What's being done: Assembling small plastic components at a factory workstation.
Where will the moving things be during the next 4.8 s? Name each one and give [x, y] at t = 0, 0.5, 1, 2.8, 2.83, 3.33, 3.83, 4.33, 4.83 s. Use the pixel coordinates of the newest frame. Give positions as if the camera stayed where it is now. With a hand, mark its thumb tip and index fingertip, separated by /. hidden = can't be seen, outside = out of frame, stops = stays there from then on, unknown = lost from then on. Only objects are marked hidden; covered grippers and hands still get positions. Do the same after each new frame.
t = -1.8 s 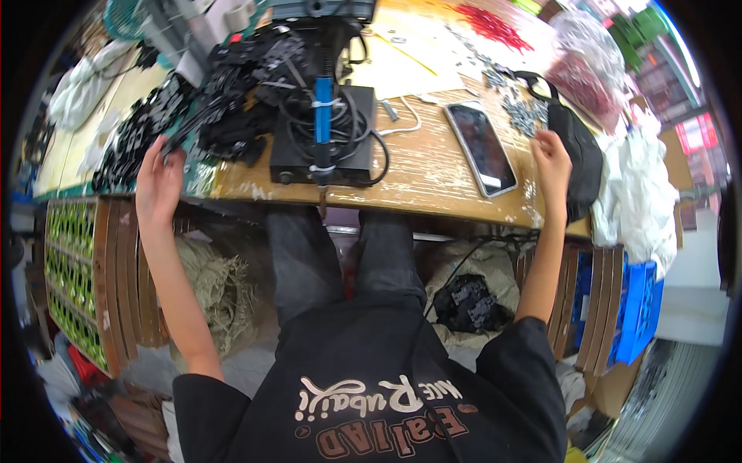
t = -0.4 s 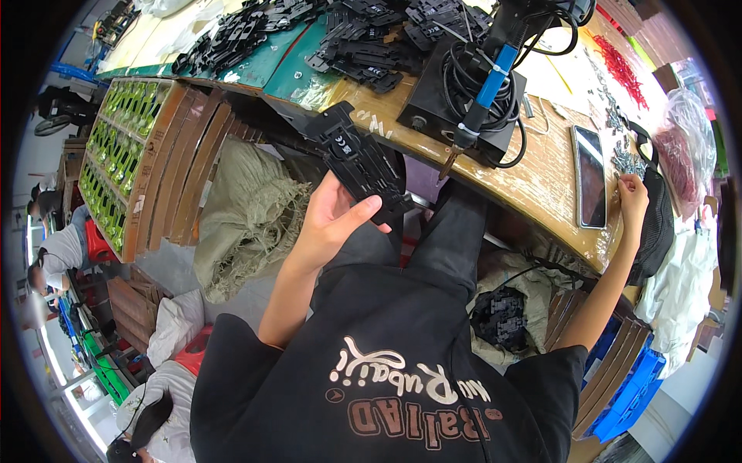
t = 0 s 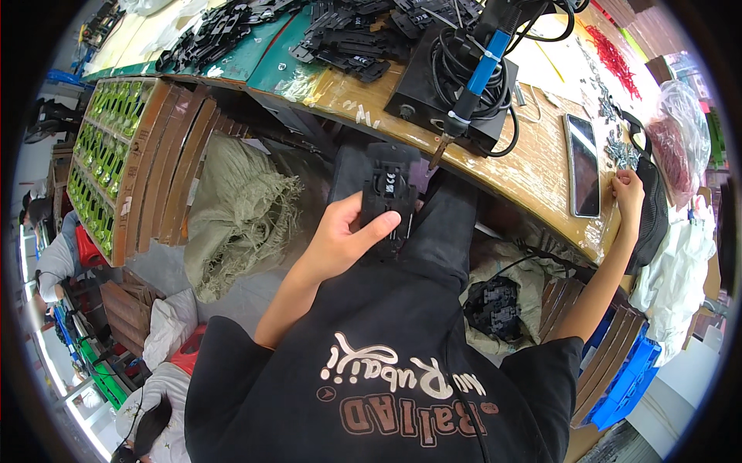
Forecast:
black plastic toy car chassis: [388, 199] [441, 248] [453, 270] [414, 227] [414, 227] [411, 226] [411, 224] stops
small silver metal piece: hidden [551, 221] [489, 253] hidden hidden hidden hidden hidden hidden
left hand: [395, 218]/[402, 211] [440, 271]/[435, 263] [447, 292]/[437, 282] [423, 219]/[423, 192] [423, 218]/[423, 190] [422, 216]/[422, 188] stops
right hand: [616, 176]/[617, 173] [554, 225]/[564, 215] [485, 262]/[497, 249] [429, 261]/[430, 238] [429, 261]/[430, 238] [428, 259]/[429, 236] [428, 257]/[430, 233] stops

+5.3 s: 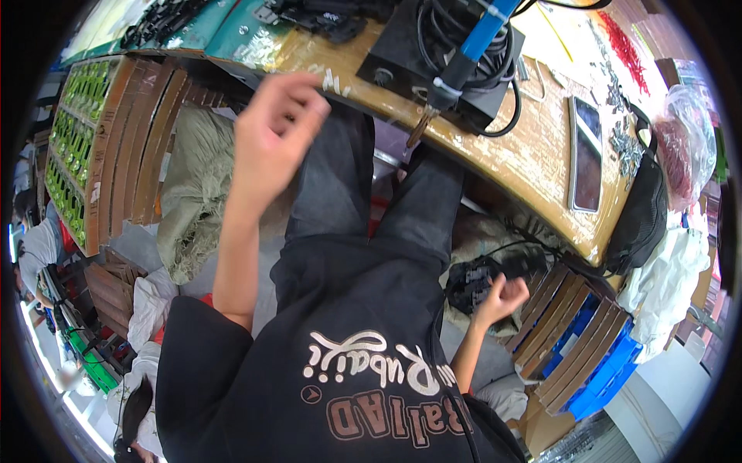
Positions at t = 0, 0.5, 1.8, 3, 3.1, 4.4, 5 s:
black plastic toy car chassis: hidden hidden [391, 214] [392, 245] [388, 247] [397, 206] [399, 205]
left hand: [326, 109]/[317, 84] outside [381, 216]/[378, 198] [388, 264]/[350, 240] [386, 269]/[350, 242] [394, 202]/[390, 178] [399, 200]/[394, 176]
right hand: [502, 276]/[514, 280] [468, 290]/[476, 295] [625, 178]/[628, 177] [474, 242]/[498, 235] [472, 242]/[495, 235] [400, 253]/[401, 228] [398, 253]/[406, 231]

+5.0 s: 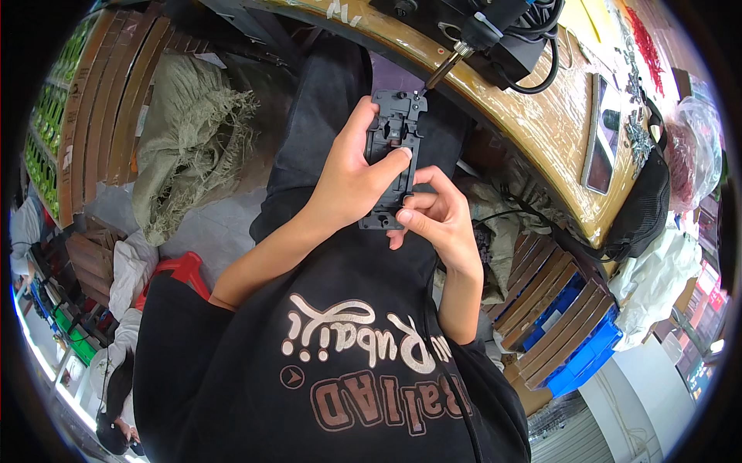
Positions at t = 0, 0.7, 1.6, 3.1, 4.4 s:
black plastic toy car chassis: [392, 160] [390, 158] [389, 152] [467, 254] hidden
left hand: [406, 151]/[402, 123] [405, 151]/[402, 122] [406, 141]/[400, 117] [212, 106]/[206, 94] outside

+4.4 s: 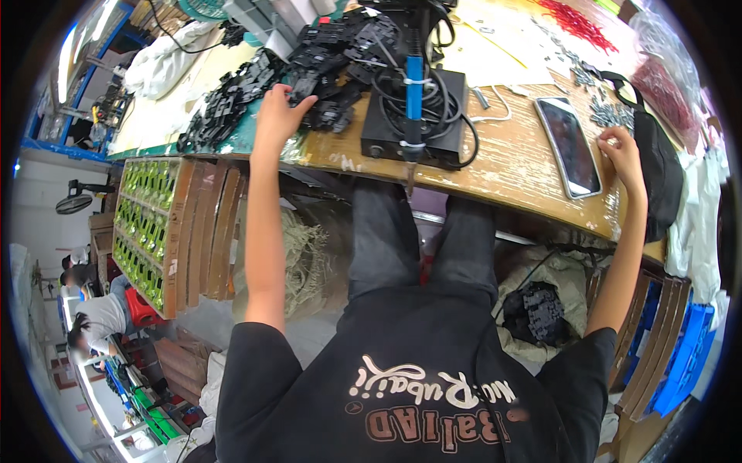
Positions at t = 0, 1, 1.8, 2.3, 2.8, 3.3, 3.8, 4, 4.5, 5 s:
black plastic toy car chassis: [306, 83] [402, 234] [384, 263] [387, 278] [387, 285] [390, 290] [398, 294] [396, 293] [404, 256] [405, 253]
small silver metal piece: hidden [527, 220] [446, 261] [448, 261] [446, 266] [447, 269] [443, 270] [439, 263] hidden hidden
left hand: [312, 98]/[286, 90] [404, 257]/[393, 236] [414, 267]/[403, 249] [422, 281]/[398, 268] [421, 287]/[396, 278] [421, 297]/[395, 285] [407, 254]/[442, 271] [401, 270]/[436, 273] [404, 234]/[403, 221] [406, 230]/[406, 217]
right hand: [603, 143]/[604, 140] [533, 225]/[533, 212] [450, 268]/[457, 256] [449, 268]/[458, 259] [448, 271]/[457, 262] [450, 274]/[455, 263] [448, 269]/[451, 258] [440, 267]/[439, 255] [423, 287]/[420, 259] [421, 284]/[420, 258]

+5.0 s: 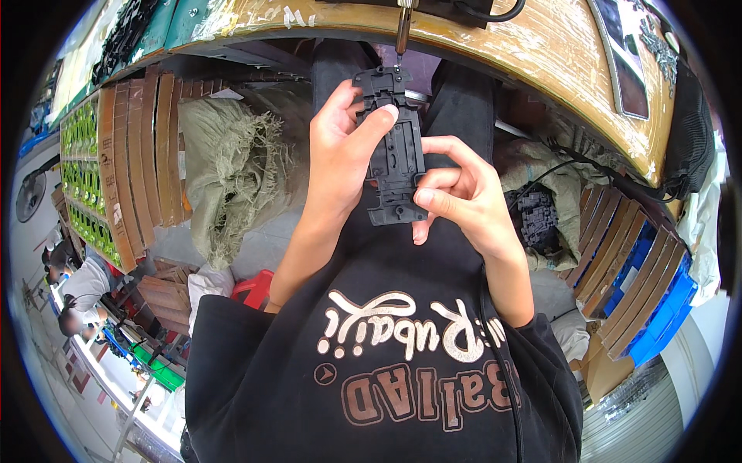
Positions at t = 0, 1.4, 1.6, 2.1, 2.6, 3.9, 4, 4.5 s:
black plastic toy car chassis: [392, 146] [392, 141] [391, 141] [390, 135] [390, 135] [552, 216] [541, 226] hidden
left hand: [392, 111]/[391, 91] [391, 102]/[391, 86] [390, 102]/[390, 84] [391, 99]/[390, 81] [390, 96]/[389, 78] [237, 10]/outside outside [146, 24]/[141, 24]

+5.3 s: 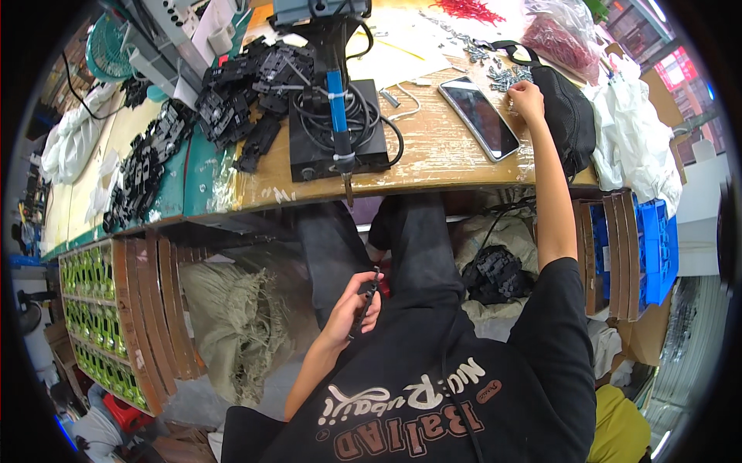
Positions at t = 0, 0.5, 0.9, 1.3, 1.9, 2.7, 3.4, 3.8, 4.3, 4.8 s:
black plastic toy car chassis: [364, 304] [409, 302] [425, 309] [395, 325] [377, 319] [396, 320] [396, 323] [401, 319] [396, 314] [388, 315]
left hand: [365, 298]/[380, 278] [418, 307]/[425, 296] [431, 305]/[440, 299] [391, 317]/[409, 301] [392, 324]/[388, 304] [410, 329]/[402, 335] [405, 333]/[393, 338] [408, 332]/[401, 328] [400, 327]/[393, 325] [396, 327]/[382, 332]
right hand: [509, 90]/[512, 90] [503, 92]/[506, 91] [500, 91]/[502, 90] [497, 99]/[498, 88] [519, 98]/[525, 101] [410, 298]/[408, 291] [408, 302]/[408, 295] [412, 299]/[414, 292] [406, 294]/[408, 287] [399, 294]/[400, 287]

